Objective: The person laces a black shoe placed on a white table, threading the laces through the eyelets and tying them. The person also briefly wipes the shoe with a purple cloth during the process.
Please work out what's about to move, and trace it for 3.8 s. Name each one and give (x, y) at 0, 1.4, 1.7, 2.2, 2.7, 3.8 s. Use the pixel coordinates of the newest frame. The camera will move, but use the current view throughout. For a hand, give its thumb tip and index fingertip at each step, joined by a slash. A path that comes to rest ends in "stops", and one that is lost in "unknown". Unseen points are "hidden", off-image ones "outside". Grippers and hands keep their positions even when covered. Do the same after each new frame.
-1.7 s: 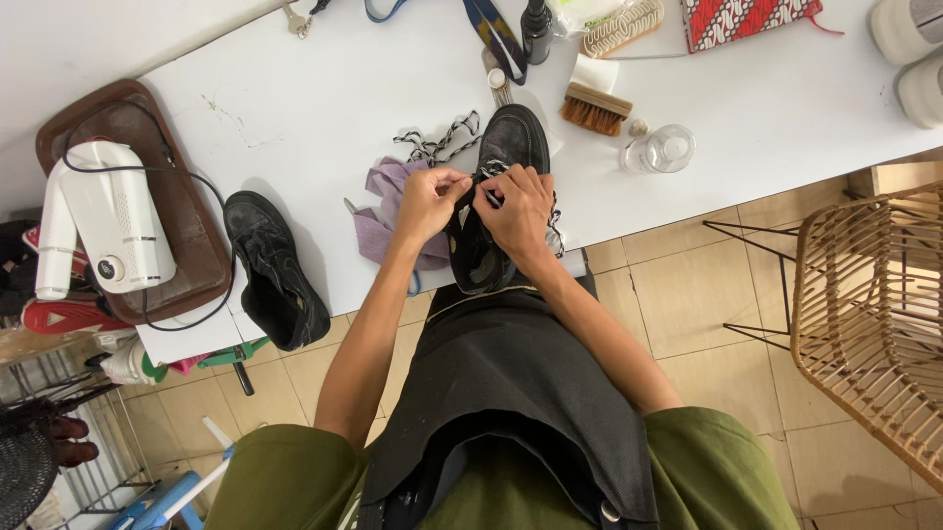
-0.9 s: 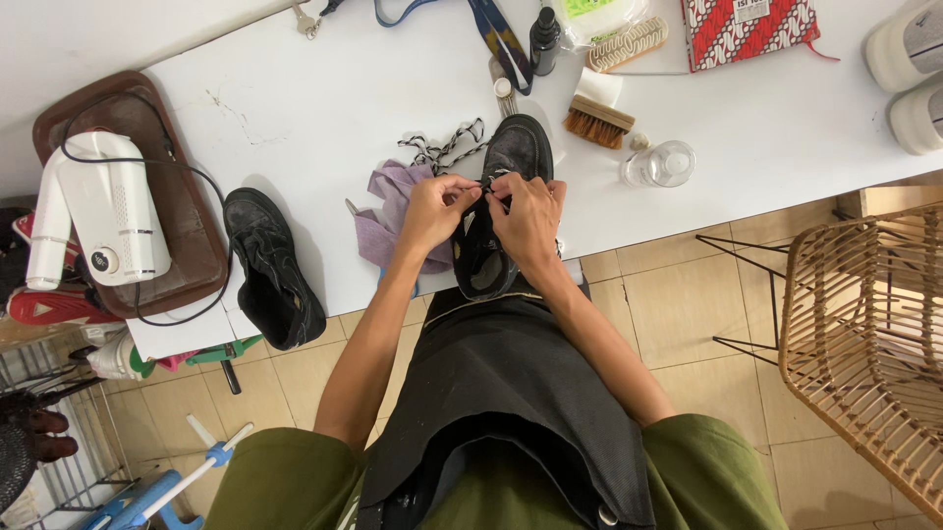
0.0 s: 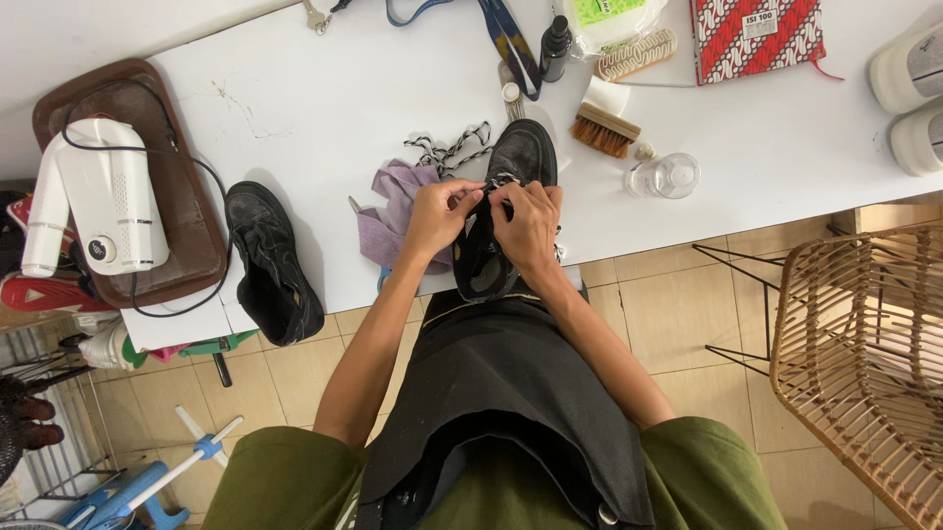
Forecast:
left hand: (478, 193)/(486, 184) (481, 193)/(489, 181) (502, 213)/(504, 206) (501, 204)/(502, 214) (504, 210)/(499, 217) (483, 199)/(487, 188)

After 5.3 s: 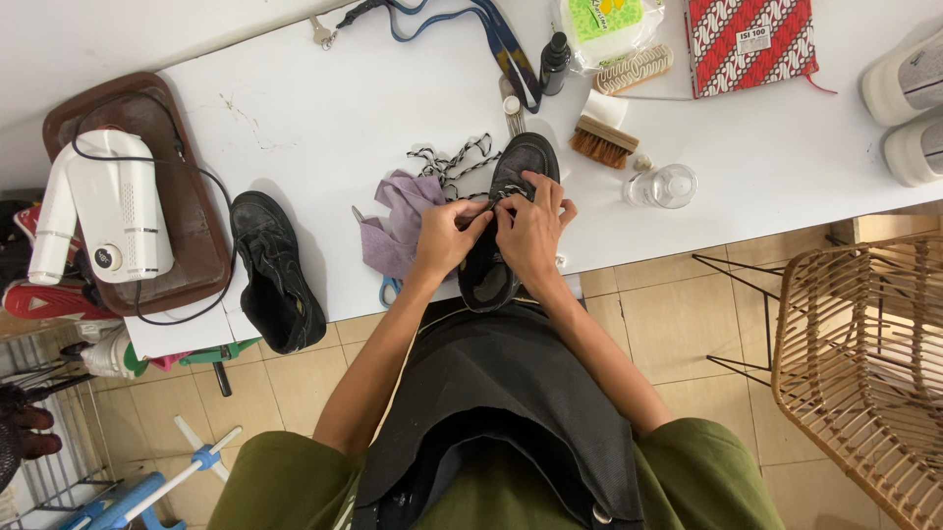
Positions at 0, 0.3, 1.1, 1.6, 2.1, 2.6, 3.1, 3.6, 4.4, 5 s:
black shoe: (508, 221) (510, 222) (509, 227) (507, 227) (483, 258) (489, 242) (513, 263) (529, 280) (536, 283) (524, 265)
black and white shoelace: (507, 194) (508, 197) (506, 204) (507, 215) (505, 275) (520, 269) (524, 296) (526, 305) (538, 321) (534, 295)
left hand: (492, 214)/(490, 203) (494, 214)/(494, 200) (490, 200)/(490, 198) (504, 230)/(493, 213) (500, 236)/(504, 243) (524, 241)/(506, 243) (533, 272)/(528, 268) (540, 277)/(533, 263) (516, 279)/(496, 233) (493, 258)/(486, 234)
right hand: (500, 212)/(504, 214) (502, 211)/(504, 213) (500, 217)/(507, 213) (519, 206)/(508, 196) (526, 259)/(518, 245) (525, 235)/(529, 235) (543, 284)/(557, 269) (563, 302)/(581, 320) (571, 311)/(577, 322) (563, 298)/(575, 309)

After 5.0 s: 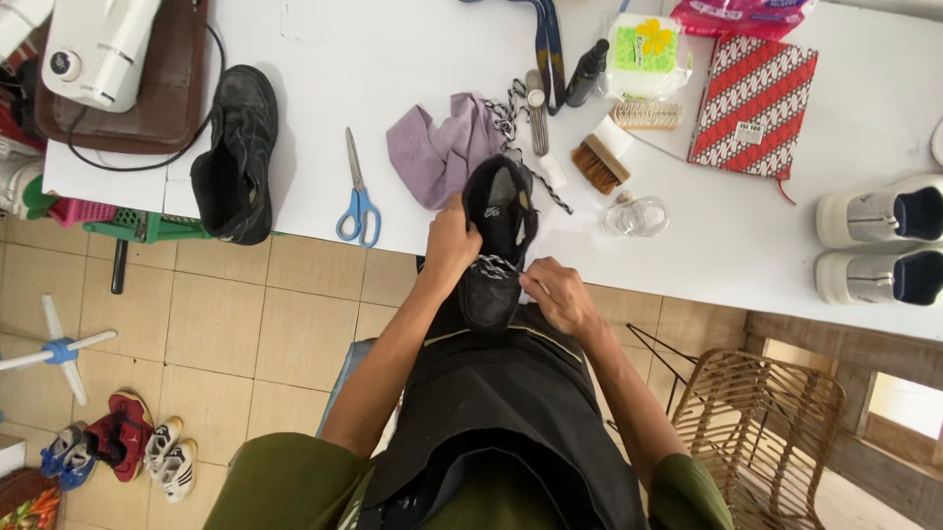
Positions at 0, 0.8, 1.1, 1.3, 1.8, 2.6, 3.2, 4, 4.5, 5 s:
black shoe: (495, 241) (511, 243) (510, 249) (514, 248) (522, 248) (526, 257) stops
black and white shoelace: (495, 268) (525, 268) (521, 271) (509, 280) (523, 288) (551, 282) (516, 288) stops
left hand: (469, 225)/(470, 202) (531, 287)/(548, 259) (533, 290)/(549, 265) (525, 278)/(539, 272) (544, 293)/(539, 278) (535, 291)/(555, 269) (537, 235)/(542, 220) (532, 273)/(525, 278) (532, 285)/(537, 280) (532, 249)/(530, 246)
right hand: (521, 279)/(527, 295) (533, 280)/(537, 297) (535, 283)/(533, 305) (542, 282)/(542, 301) (546, 277)/(547, 302) (699, 293)/(683, 306) (542, 281)/(555, 282) (554, 293)/(557, 295) (543, 292)/(547, 285) (549, 283)/(547, 291)

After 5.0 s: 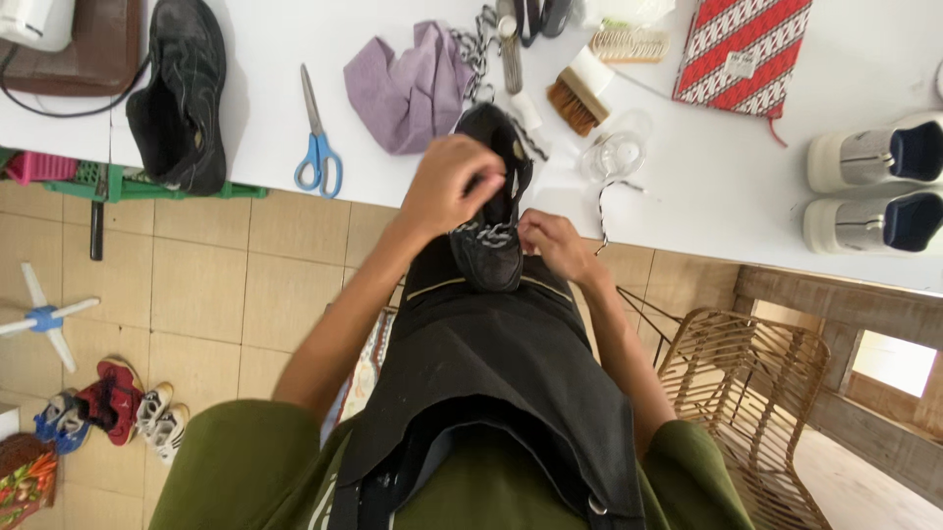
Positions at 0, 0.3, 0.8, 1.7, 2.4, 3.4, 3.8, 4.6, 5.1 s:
black shoe: (489, 199) (486, 192) (471, 184) (463, 220) (463, 220) (463, 220) (463, 220) (463, 220) (462, 202)
black and white shoelace: (491, 234) (489, 231) (467, 215) (444, 267) (381, 409) (386, 458) (381, 471) (408, 339) (474, 227)
left hand: (497, 184)/(496, 182) (474, 221)/(466, 223) (445, 186)/(447, 199) (240, 173)/(252, 219) unknown
right hand: (520, 225)/(519, 234) (506, 218)/(514, 228) (491, 208)/(498, 217) (587, 250)/(569, 246) outside unknown

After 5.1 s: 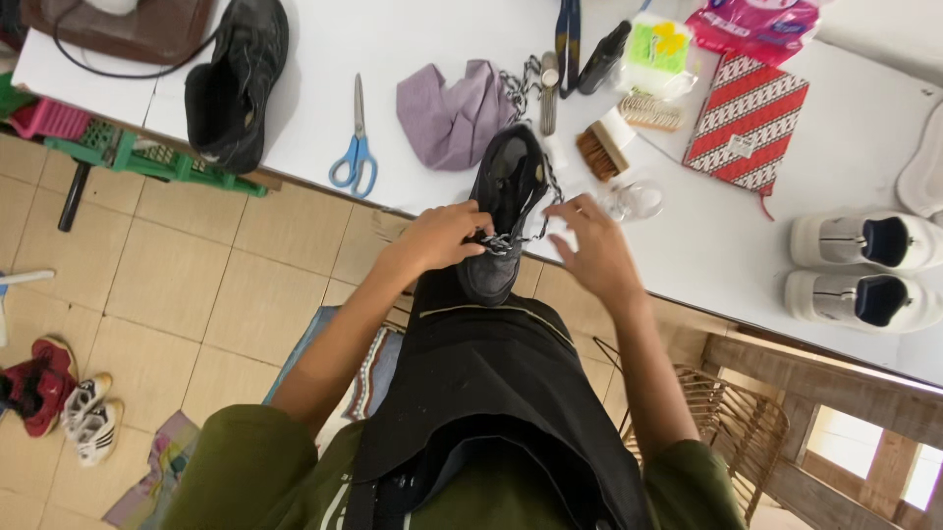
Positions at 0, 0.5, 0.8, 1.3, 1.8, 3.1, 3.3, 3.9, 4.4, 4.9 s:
black shoe: (501, 215) (504, 209) (507, 212) (509, 210) (511, 207) (521, 220) stops
black and white shoelace: (501, 243) (495, 238) (499, 244) (505, 244) (504, 241) (547, 233) (558, 259) (595, 342) (592, 337) (607, 345)
left hand: (480, 249)/(485, 237) (497, 254)/(497, 228) (512, 261)/(495, 225) (493, 234)/(478, 230) (495, 231)/(482, 229) (407, 150)/(410, 193) outside/(386, 93) unknown
right hand: (554, 242)/(546, 215) (512, 243)/(508, 244) (514, 251)/(523, 252) (500, 269)/(514, 227) (505, 255)/(540, 223) (679, 235)/(679, 258) (690, 216)/(721, 248) outside outside outside

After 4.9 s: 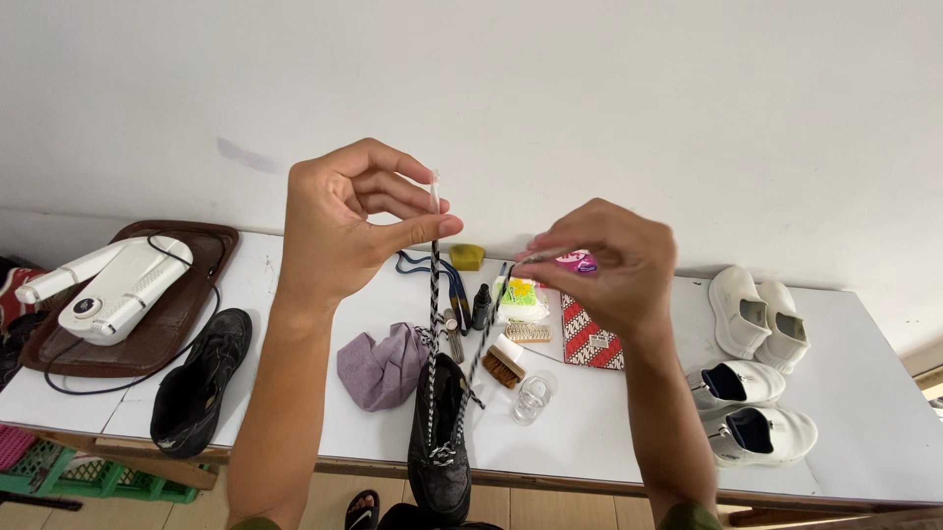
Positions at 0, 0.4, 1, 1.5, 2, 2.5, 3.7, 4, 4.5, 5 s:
black shoe: (441, 437) (441, 437) (441, 437) (441, 437) (441, 437) (441, 437) (439, 426) (439, 414) stops
black and white shoelace: (441, 439) (443, 442) (445, 448) (448, 458) (443, 463) (449, 429) (439, 454) (445, 462) (412, 442) (399, 453)
left hand: (465, 228)/(430, 189) (477, 242)/(448, 210) (479, 225)/(447, 201) (475, 227)/(443, 206) (473, 231)/(443, 209) (460, 218)/(441, 210) (423, 437)/(421, 450) (449, 472)/(453, 442) (358, 432)/(361, 433) (365, 467)/(371, 445)
right hand: (513, 268)/(530, 245) (532, 229)/(534, 207) (551, 210)/(548, 214) (535, 212)/(540, 223) (536, 209)/(542, 221) (542, 213)/(539, 223) (453, 448)/(465, 451) (455, 480)/(450, 465) (482, 478)/(474, 462) (410, 446)/(412, 454)

